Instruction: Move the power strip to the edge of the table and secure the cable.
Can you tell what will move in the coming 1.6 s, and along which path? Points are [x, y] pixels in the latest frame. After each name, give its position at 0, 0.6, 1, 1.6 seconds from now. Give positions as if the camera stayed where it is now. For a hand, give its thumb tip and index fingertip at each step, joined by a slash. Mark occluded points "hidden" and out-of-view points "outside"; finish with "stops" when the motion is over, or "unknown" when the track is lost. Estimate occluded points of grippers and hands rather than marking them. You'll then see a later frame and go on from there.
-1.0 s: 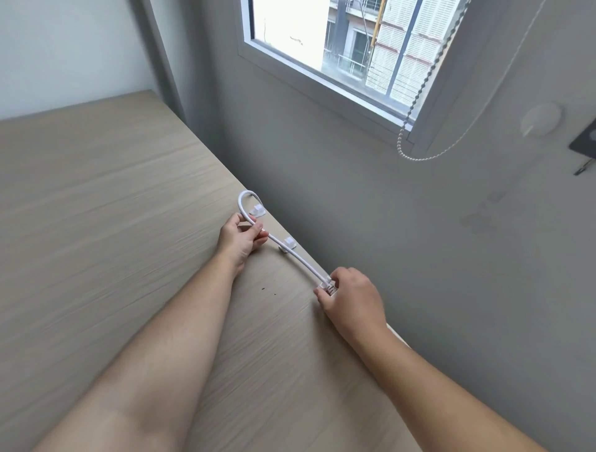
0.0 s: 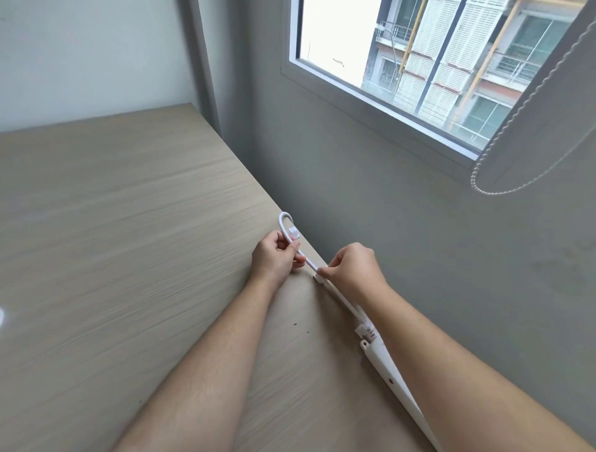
white power strip cable: [308, 261] [316, 262] [312, 252] [302, 247]
left hand: [296, 242]/[295, 245] [308, 239]/[304, 241] [300, 224]/[299, 231] [282, 212]/[278, 217]
right hand: [319, 273]/[329, 276] [326, 265]/[333, 276] [314, 260]/[331, 269] [293, 228]/[305, 236]

